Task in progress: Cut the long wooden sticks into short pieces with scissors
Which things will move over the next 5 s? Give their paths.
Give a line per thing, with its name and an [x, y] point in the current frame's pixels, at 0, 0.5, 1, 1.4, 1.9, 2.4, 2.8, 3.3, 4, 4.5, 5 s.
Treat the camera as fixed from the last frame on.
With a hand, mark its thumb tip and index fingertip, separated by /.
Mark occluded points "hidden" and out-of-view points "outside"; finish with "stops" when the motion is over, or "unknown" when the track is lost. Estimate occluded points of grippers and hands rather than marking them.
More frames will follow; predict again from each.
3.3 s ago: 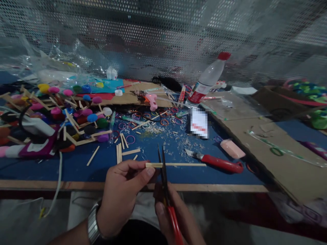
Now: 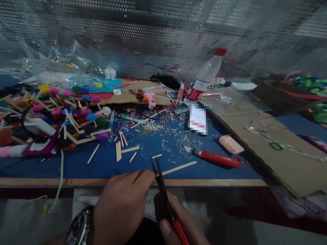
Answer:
scissors with red and yellow handles: [165, 201] [166, 198] [166, 198] [166, 194] [165, 192] [171, 197] [178, 194] [184, 168] [169, 136] stops
red utility knife: [215, 158] [215, 158] [215, 158] [215, 158] [215, 158] [215, 158] [215, 158] [215, 158] [231, 154] [242, 152] [177, 187]
long wooden stick: [174, 169] [174, 171] [172, 169] [172, 166] [172, 162] [173, 161] [166, 154] [149, 136] [163, 166] [159, 163] [161, 162]
left hand: [140, 179]/[154, 189] [138, 182]/[154, 188] [140, 180]/[154, 189] [141, 176]/[151, 188] [144, 172]/[151, 182] [143, 171]/[149, 183] [138, 168]/[144, 172] [127, 152]/[132, 159] [139, 172]/[153, 160] [141, 170]/[150, 162] [146, 167]/[149, 171]

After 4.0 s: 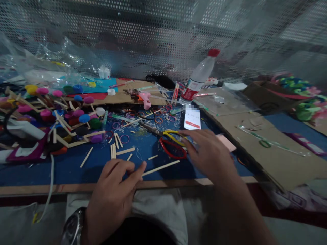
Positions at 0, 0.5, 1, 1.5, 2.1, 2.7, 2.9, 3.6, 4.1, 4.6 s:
red utility knife: [226, 154] [234, 152] [171, 187] [166, 188] [161, 188] [154, 183] [155, 183] [152, 182] [151, 179] [154, 181]
long wooden stick: [159, 169] [155, 165] [157, 164] [156, 161] stops
left hand: [134, 175]/[149, 163] [136, 173]/[145, 164] [142, 170]/[145, 174] [144, 168]/[148, 172] [151, 183]/[146, 166] [143, 180]/[146, 165] [143, 181]/[146, 166] [148, 183]/[146, 165] [147, 182]/[148, 166] [146, 170]/[146, 178]
right hand: [186, 140]/[179, 134] [229, 155]/[227, 147] [179, 196]/[165, 173] [175, 203]/[159, 175] [171, 207]/[155, 174] [167, 202]/[152, 169] [168, 207]/[153, 172] [163, 201]/[150, 169] [162, 198]/[150, 167] [169, 205]/[152, 173]

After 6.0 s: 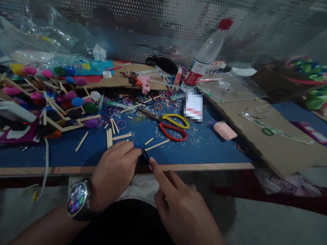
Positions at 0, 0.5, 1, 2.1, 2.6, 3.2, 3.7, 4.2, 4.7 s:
red utility knife: [149, 163] [156, 170] [159, 168] [157, 168] [150, 158] [148, 157] [147, 156] [149, 159] [149, 159]
left hand: [137, 152]/[140, 157] [139, 153]/[141, 155] [140, 152]/[144, 150] [142, 160]/[143, 150] [139, 166]/[142, 147] stops
right hand: [163, 187]/[148, 158] [170, 194]/[155, 164] [167, 186]/[155, 155] [166, 184]/[153, 154] [160, 181]/[149, 152] [161, 180]/[149, 152] [161, 182]/[149, 153] stops

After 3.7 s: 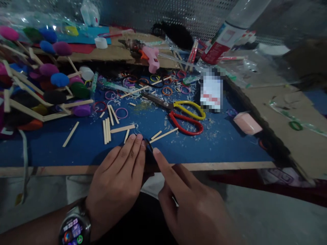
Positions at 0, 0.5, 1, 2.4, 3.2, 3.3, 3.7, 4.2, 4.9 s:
red utility knife: [153, 154] [156, 159] [156, 159] [151, 152] [152, 152] [153, 152] [151, 151] [213, 177] [237, 132]
left hand: [141, 166]/[146, 144] [142, 165]/[146, 144] [141, 165]/[145, 144] [138, 165]/[144, 144] [140, 165]/[145, 143] [139, 164]/[145, 143] [138, 164]/[145, 142] [153, 172]/[145, 141] [140, 141]/[143, 133]
right hand: [171, 186]/[156, 152] [171, 188]/[154, 152] [172, 189]/[154, 152] [169, 185]/[152, 150] [168, 182]/[152, 149] [169, 185]/[154, 150] [165, 184]/[150, 149] [206, 179]/[202, 145] [230, 131]/[227, 120]

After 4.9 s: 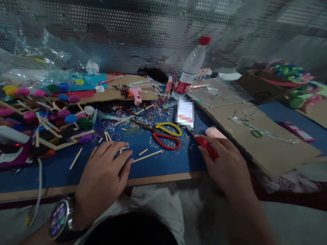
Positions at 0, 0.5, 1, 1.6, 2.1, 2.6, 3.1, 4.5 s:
scissors with red and yellow handles: [157, 132] [157, 132] [157, 132] [153, 132] [154, 132] [157, 108] [136, 121] [131, 137]
red utility knife: [205, 146] [189, 140] stops
long wooden stick: [146, 157] [145, 157] [123, 174] [91, 136] [74, 105] [90, 91] [96, 103] [116, 117]
left hand: [130, 159]/[133, 153] [128, 159]/[133, 158] [129, 174]/[133, 171] [81, 145]/[96, 160] [64, 111]/[83, 131] [85, 93]/[97, 107] [87, 107]/[99, 117] [107, 123]/[115, 130]
right hand: [201, 145]/[200, 136] [163, 157]/[158, 149] [143, 172]/[135, 178] [169, 136]/[159, 129] [167, 139]/[158, 127] [156, 137]/[143, 107] [124, 134]/[125, 112] [121, 144]/[117, 136]

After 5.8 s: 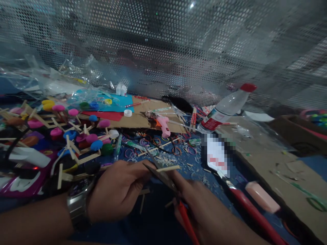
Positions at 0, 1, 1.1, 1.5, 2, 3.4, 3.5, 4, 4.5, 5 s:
scissors with red and yellow handles: [178, 196] [179, 195] [179, 195] [181, 195] [177, 181] [183, 189] [183, 189] [185, 190] [186, 191] [187, 182]
long wooden stick: [167, 169] [163, 165] [163, 164] [162, 162] [158, 156] [157, 159] [157, 159] [158, 160] [157, 161] [150, 163]
left hand: [148, 173]/[153, 187] [151, 171]/[150, 187] [153, 170]/[149, 187] [153, 167]/[146, 187] [149, 162]/[148, 179] [149, 166]/[145, 181] [149, 167]/[146, 181] [151, 166]/[146, 182] [152, 169]/[146, 185] [152, 166]/[147, 181]
right hand: [177, 204]/[160, 184] [178, 209]/[160, 188] [179, 211]/[158, 188] [176, 215]/[159, 198] [169, 189]/[166, 180] [169, 192]/[170, 198] [169, 196]/[170, 200] [173, 207]/[175, 207] [178, 211]/[177, 212] [177, 193]/[174, 191]

